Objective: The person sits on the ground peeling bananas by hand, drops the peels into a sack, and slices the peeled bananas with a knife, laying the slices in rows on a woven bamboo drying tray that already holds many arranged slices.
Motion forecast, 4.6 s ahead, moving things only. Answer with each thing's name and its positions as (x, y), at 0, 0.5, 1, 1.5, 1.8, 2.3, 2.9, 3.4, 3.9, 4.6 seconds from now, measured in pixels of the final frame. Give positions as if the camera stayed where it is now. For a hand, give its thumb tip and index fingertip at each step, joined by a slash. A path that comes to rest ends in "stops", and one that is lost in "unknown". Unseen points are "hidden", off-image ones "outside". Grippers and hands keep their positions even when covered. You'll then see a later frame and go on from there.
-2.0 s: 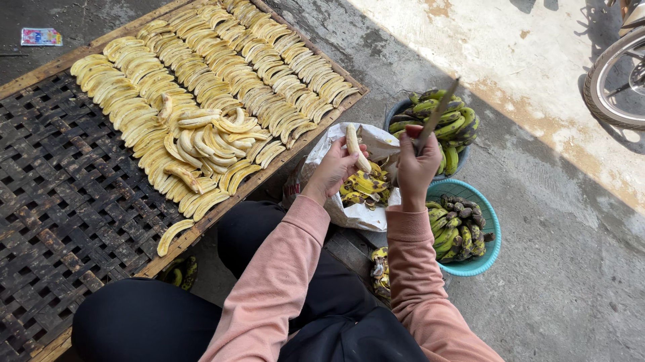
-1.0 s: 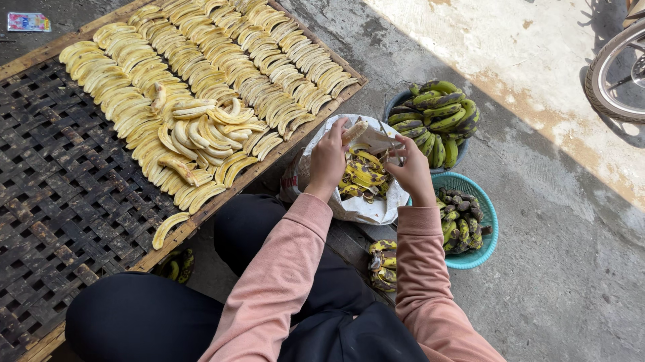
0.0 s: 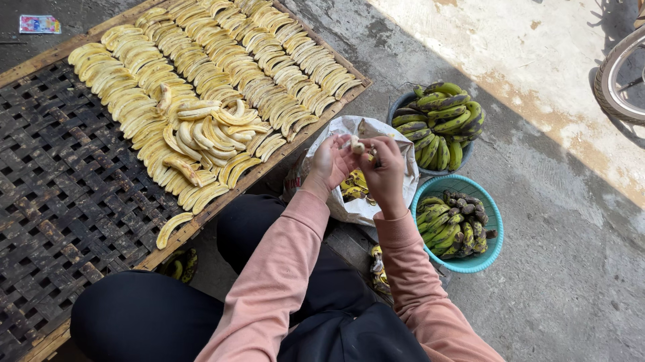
kitchen knife: (369, 152) (325, 168) (319, 164) (296, 138) (280, 126) (426, 153) (434, 274) (380, 248) (452, 185) (386, 152)
peeled pale banana: (355, 146) (314, 146) (313, 147) (307, 149) (289, 144) (220, 116) (214, 121) stops
yellow spotted banana: hidden hidden hidden hidden hidden (400, 264) (402, 264) (387, 258) (422, 196) (366, 151)
bunch of ripe spotted bananas: (380, 267) (380, 267) (380, 267) (380, 267) (380, 267) (380, 267) (394, 274) (382, 275) (382, 268) (382, 268)
left hand: (335, 135)/(347, 133) (289, 122)/(304, 120) (292, 127)/(304, 122) (292, 128)/(304, 123) (281, 115)/(294, 113) (243, 102)/(204, 101) (386, 253)/(376, 238) (389, 248)/(377, 245) (404, 204)/(414, 182) (370, 162)/(378, 147)
right hand: (356, 154)/(364, 139) (334, 181)/(330, 156) (325, 174)/(321, 151) (314, 160)/(308, 139) (306, 146)/(299, 117) (419, 178)/(447, 158) (415, 266)/(419, 262) (387, 257)/(397, 246) (425, 192)/(429, 190) (392, 161)/(392, 151)

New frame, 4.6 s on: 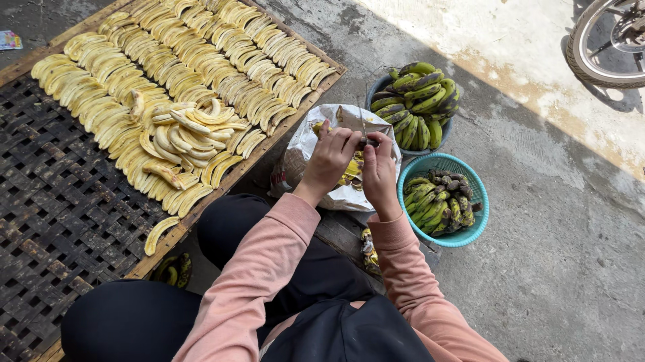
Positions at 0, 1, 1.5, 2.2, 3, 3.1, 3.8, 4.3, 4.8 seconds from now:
kitchen knife: (364, 136) (347, 136) (348, 125) (387, 98) (349, 103) (349, 101) (352, 121) (351, 125) (427, 108)
yellow spotted banana: (343, 136) (327, 122) (333, 127) (328, 135) (332, 129) (332, 129) (318, 127) (327, 124) (326, 123)
left hand: (350, 148)/(356, 132) (320, 120)/(318, 105) (326, 126)/(330, 109) (323, 130)/(330, 120) (338, 135)/(332, 116) (340, 134)/(334, 116) (318, 122)/(306, 114) (338, 140)/(331, 117) (313, 117)/(310, 105)
right hand: (370, 144)/(370, 134) (351, 149)/(351, 120) (359, 135)/(352, 119) (368, 120)/(371, 119) (337, 122)/(339, 119) (339, 119)/(339, 119) (338, 142)/(345, 124) (353, 125)/(353, 121) (410, 118)/(409, 114)

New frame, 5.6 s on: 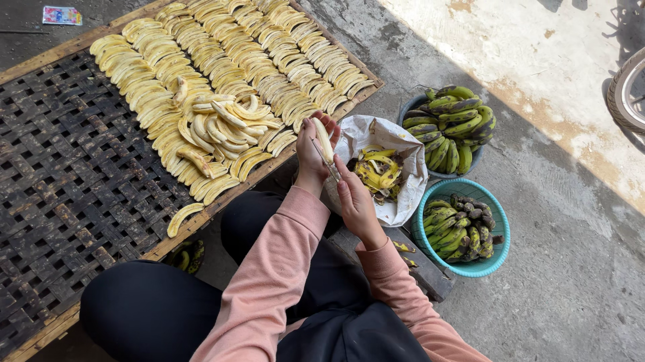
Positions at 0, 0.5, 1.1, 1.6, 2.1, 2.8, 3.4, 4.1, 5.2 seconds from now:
kitchen knife: (329, 164) (312, 149) (278, 142) (294, 123) (372, 137) (476, 168) (469, 170) (435, 217) (392, 129)
yellow spotted banana: (322, 140) (317, 146) (273, 150) (194, 134) (200, 144) stops
dark overripe banana: hidden hidden hidden hidden hidden hidden (409, 249) (397, 202) (366, 133)
bunch of ripe spotted bananas: (404, 254) (404, 254) (404, 254) hidden hidden (394, 259) (408, 246) (390, 260) (390, 260)
left hand: (305, 118)/(318, 114) (304, 124)/(314, 122) (264, 124)/(277, 117) (193, 116)/(189, 112) (342, 107)/(343, 99) (404, 294)/(408, 287) (416, 265)/(432, 248) (405, 206)/(411, 199) (372, 151)/(383, 137)
right hand: (340, 181)/(336, 157) (328, 169)/(326, 147) (288, 155)/(282, 128) (307, 144)/(310, 109) (351, 149)/(351, 148) (451, 175)/(466, 163) (446, 182)/(458, 169) (435, 218)/(428, 213) (401, 147)/(395, 142)

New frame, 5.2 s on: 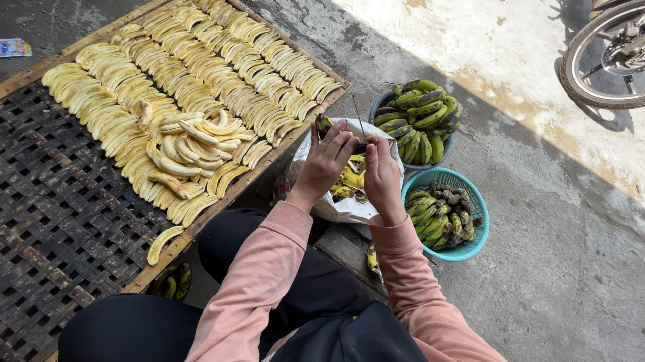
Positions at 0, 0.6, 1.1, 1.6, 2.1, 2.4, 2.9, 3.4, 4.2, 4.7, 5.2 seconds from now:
kitchen knife: (362, 129) (371, 150) (339, 163) (334, 158) (376, 118) (367, 142) (348, 129) (345, 130) (376, 129) (400, 133) (391, 140)
dark overripe banana: (338, 136) (324, 127) (339, 146) (339, 147) (341, 156) (335, 141) (342, 136) (343, 137) (351, 144) (374, 146) (362, 149)
left hand: (346, 153)/(355, 137) (312, 128)/(321, 115) (319, 131)/(336, 135) (324, 134)/(340, 140) (332, 145)/(346, 137) (335, 147)/(334, 121) (343, 148)/(336, 122) (344, 149)/(338, 124) (334, 139)/(338, 136) (353, 174)/(358, 149) (361, 146)/(366, 142)
right hand: (373, 146)/(366, 141) (381, 143)/(361, 153) (352, 174)/(356, 139) (345, 168)/(348, 142) (383, 124)/(370, 123) (371, 138)/(372, 136) (348, 145)/(350, 138) (351, 143)/(351, 138) (366, 138)/(361, 142) (387, 141)/(383, 145) (380, 149)/(375, 152)

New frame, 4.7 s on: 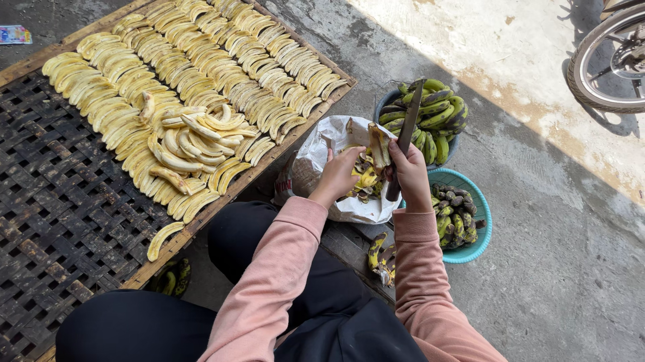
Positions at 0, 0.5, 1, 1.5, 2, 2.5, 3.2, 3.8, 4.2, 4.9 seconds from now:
kitchen knife: (406, 134) (397, 140) (410, 134) (388, 124) (388, 125) (424, 141) (406, 140) (390, 128) (384, 127) (401, 145)
dark overripe banana: (379, 146) (367, 149) (351, 148) (358, 146) (358, 146) (319, 137) (356, 152) (362, 140) (359, 139) (351, 119)
left hand: (356, 174)/(363, 148) (366, 146)/(371, 142) (355, 140)/(356, 134) (372, 155)/(360, 137) (371, 151)/(364, 136) (314, 122)/(317, 121) (356, 151)/(361, 143) (361, 145)/(363, 132) (359, 144)/(360, 132) (343, 129)/(338, 105)
right hand: (393, 142)/(388, 145) (385, 149)/(380, 152) (396, 138)/(392, 143) (370, 140)/(368, 140) (371, 143)/(370, 140) (405, 139)/(406, 135) (395, 134)/(396, 132) (372, 138)/(372, 133) (372, 138)/(375, 138) (387, 153)/(385, 144)

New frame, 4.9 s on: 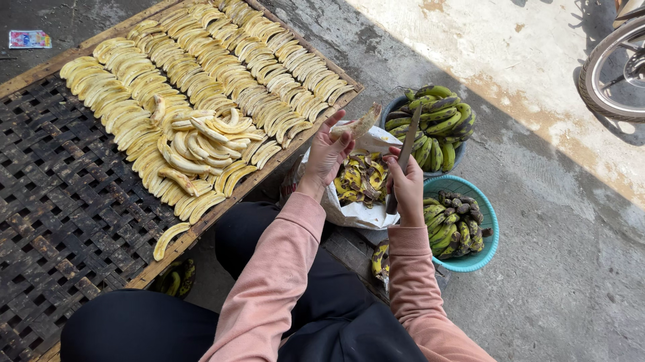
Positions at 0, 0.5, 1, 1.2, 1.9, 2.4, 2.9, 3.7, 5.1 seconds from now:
kitchen knife: (406, 151) (342, 168) (313, 166) (309, 162) (272, 143) (319, 121) (441, 247) (414, 275) (368, 149)
dark overripe banana: (357, 125) (323, 148) (311, 146) (308, 148) (284, 155) (188, 136) (192, 140) stops
bunch of ripe spotted bananas: (381, 262) (381, 262) (381, 262) (381, 262) (381, 262) (381, 262) (381, 262) (439, 287) (390, 168)
left hand: (349, 134)/(344, 111) (302, 120)/(318, 117) (286, 122)/(301, 120) (287, 124)/(300, 124) (259, 131)/(278, 122) (201, 113)/(173, 126) (386, 252)/(387, 236) (390, 267)/(366, 249) (363, 157)/(361, 149)
right hand: (392, 159)/(391, 149) (354, 180)/(356, 155) (327, 185)/(323, 157) (323, 180)/(319, 154) (292, 161)/(285, 134) (335, 149)/(341, 113) (428, 253)/(449, 240) (391, 268)/(400, 266) (372, 169)/(391, 143)

